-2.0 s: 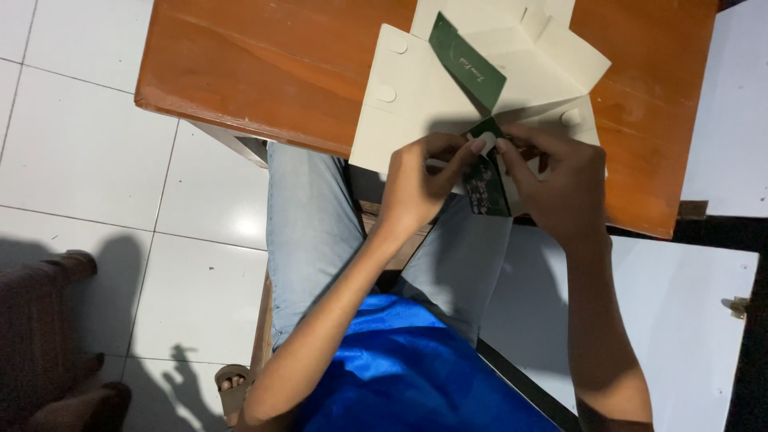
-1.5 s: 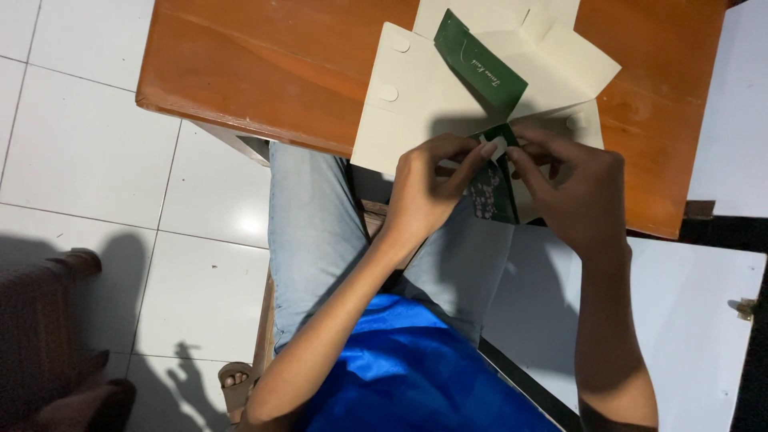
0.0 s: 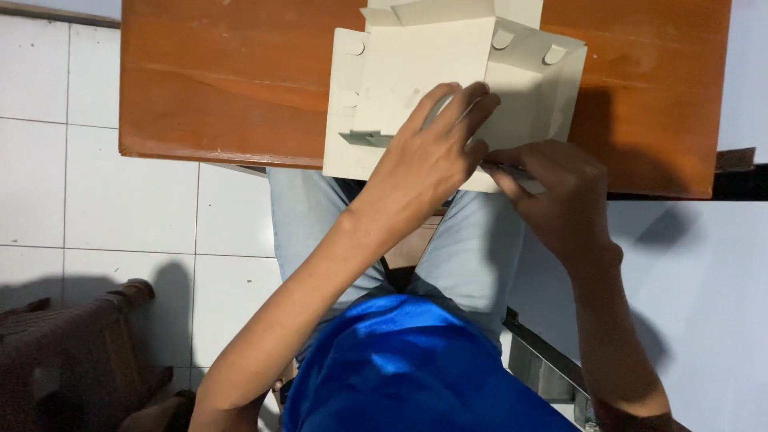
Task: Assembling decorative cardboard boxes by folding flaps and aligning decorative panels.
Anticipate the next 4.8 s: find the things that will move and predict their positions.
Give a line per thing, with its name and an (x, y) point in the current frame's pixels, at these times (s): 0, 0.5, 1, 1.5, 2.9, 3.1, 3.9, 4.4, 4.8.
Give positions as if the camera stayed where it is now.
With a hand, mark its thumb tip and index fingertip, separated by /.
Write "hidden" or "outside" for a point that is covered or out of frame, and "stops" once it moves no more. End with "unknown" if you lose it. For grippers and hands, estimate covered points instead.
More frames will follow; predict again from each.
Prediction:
green floral cardboard box: (462, 90) (468, 92) (480, 98) (462, 109) (510, 54) (501, 59) (483, 46) (466, 46) (471, 29)
left hand: (461, 141)/(467, 149) (476, 142)/(469, 149) (407, 128)/(406, 89) (426, 110)/(350, 58) (391, 14)/outside (392, 26)/outside (486, 112)/(474, 76) (530, 109)/(526, 77) (517, 84)/(517, 59)
right hand: (484, 163)/(493, 161) (482, 164)/(490, 160) (492, 166)/(502, 162) (436, 187)/(442, 170) (639, 20)/outside (627, 11)/outside (532, 84)/(595, 30) (523, 106)/(577, 38) (540, 92)/(559, 75)

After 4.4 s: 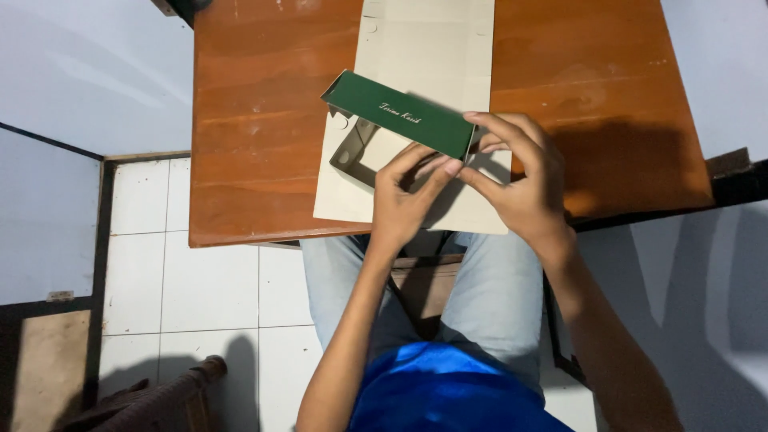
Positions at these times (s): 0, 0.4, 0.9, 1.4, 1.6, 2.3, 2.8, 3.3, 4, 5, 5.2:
green floral cardboard box: (398, 132) (401, 120) (396, 125) (397, 127) (396, 127) (402, 133) (423, 133) (437, 149) (429, 152) (443, 164) (443, 165)
left hand: (462, 164)/(455, 141) (446, 149)/(442, 131) (446, 148)/(440, 143) (455, 150)/(449, 150) (444, 152)/(442, 142) (443, 161)/(465, 139) (385, 196)/(400, 180) (393, 180)/(372, 153) (383, 184)/(378, 166) (414, 188)/(404, 172) (417, 190)/(407, 174)
right hand: (455, 162)/(470, 112) (467, 150)/(479, 135) (460, 142)/(467, 136) (463, 147)/(465, 146) (459, 152)/(458, 141) (465, 187)/(474, 135) (501, 97)/(503, 80) (502, 112)/(541, 63) (403, 167)/(419, 153) (440, 170)/(446, 153) (438, 171)/(440, 155)

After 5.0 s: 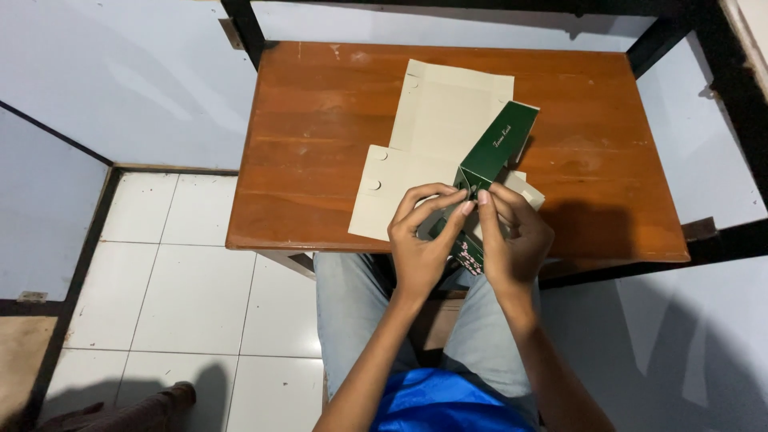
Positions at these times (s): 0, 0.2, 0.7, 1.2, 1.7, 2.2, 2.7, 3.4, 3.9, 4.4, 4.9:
green floral cardboard box: (492, 190) (492, 191) (499, 194) (507, 208) (512, 214) (500, 225) (518, 211) (466, 182) (465, 197) (465, 185) (467, 186)
left hand: (470, 204)/(465, 191) (472, 206)/(466, 193) (460, 215)/(471, 198) (492, 267)/(495, 223) (500, 274)/(501, 228) (487, 242)/(480, 192) (491, 247)/(484, 202) (440, 171)/(396, 150) (425, 213)/(410, 218) (426, 204)/(403, 202) (445, 219)/(409, 233)
right hand: (484, 197)/(489, 184) (484, 196)/(486, 184) (474, 218)/(495, 196) (497, 228)/(516, 212) (516, 235)/(524, 217) (515, 235)/(526, 218) (495, 237)/(499, 239) (528, 205)/(532, 211) (503, 199)/(523, 223) (503, 210)/(527, 229) (501, 216)/(533, 243)

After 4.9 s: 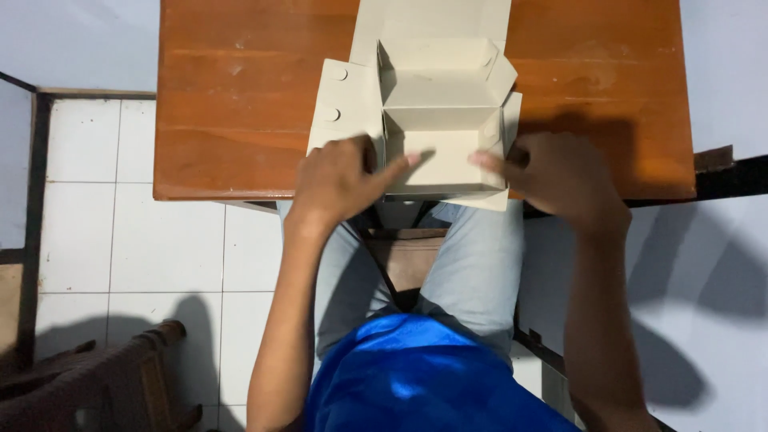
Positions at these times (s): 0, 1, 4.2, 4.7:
green floral cardboard box: (444, 116) (444, 154) outside hidden
left hand: (414, 162)/(373, 178) (371, 156)/(384, 132) outside outside
right hand: (485, 155)/(522, 187) (514, 165)/(501, 133) unknown

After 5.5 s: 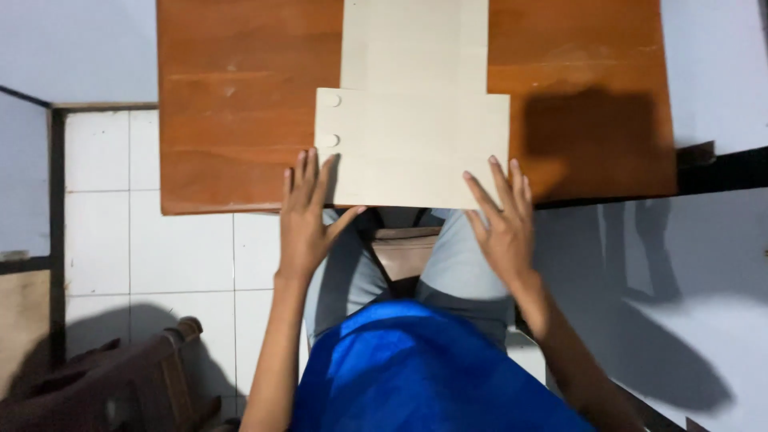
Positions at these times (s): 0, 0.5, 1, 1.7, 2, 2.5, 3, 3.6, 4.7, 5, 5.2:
cream and green cardboard box blank: (414, 94) (414, 94) (414, 94) (413, 109) (413, 109) (413, 110) (412, 110) (413, 107) (413, 109) (409, 110) (406, 109)
left hand: (366, 211)/(331, 159) (366, 222)/(339, 183) (389, 220)/(384, 166) (380, 222)/(381, 178) (382, 215)/(380, 181) (376, 223)/(379, 174) (374, 216)/(380, 182) (364, 143)/(354, 141) (381, 137)/(375, 95) stops
right hand: (463, 211)/(465, 177) (475, 216)/(471, 183) (448, 210)/(446, 170) (454, 216)/(447, 175) (455, 207)/(446, 180) (457, 214)/(449, 178) (458, 212)/(450, 181) (469, 151)/(473, 136) (400, 214)/(411, 156) (433, 215)/(451, 159) (434, 212)/(452, 159)

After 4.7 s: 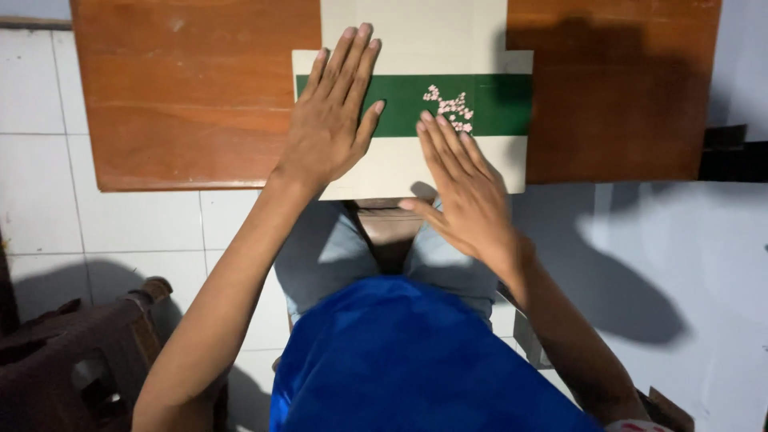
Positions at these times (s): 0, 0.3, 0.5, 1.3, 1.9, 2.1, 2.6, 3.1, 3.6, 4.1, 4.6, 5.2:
cream and green cardboard box blank: (414, 58) (415, 57) (417, 56) (443, 63) (427, 63) (423, 62) (420, 60) (417, 55) (408, 55) stops
left hand: (381, 101)/(376, 43) (382, 101)/(378, 43) (383, 102)/(381, 44) (437, 192)/(425, 181) (424, 171)/(428, 141) (420, 175)/(432, 148) (419, 174)/(432, 148) (421, 170)/(429, 149) (422, 172)/(424, 134) (422, 169)/(437, 119) stops
right hand: (401, 199)/(418, 128) (440, 200)/(467, 134) (441, 196)/(467, 134) (506, 220)/(530, 173) (413, 227)/(444, 175) (423, 198)/(464, 145) (435, 224)/(466, 172) (491, 151)/(533, 116) (428, 171)/(446, 119) (428, 164)/(447, 119) (424, 145)/(459, 89) (422, 153)/(458, 93)

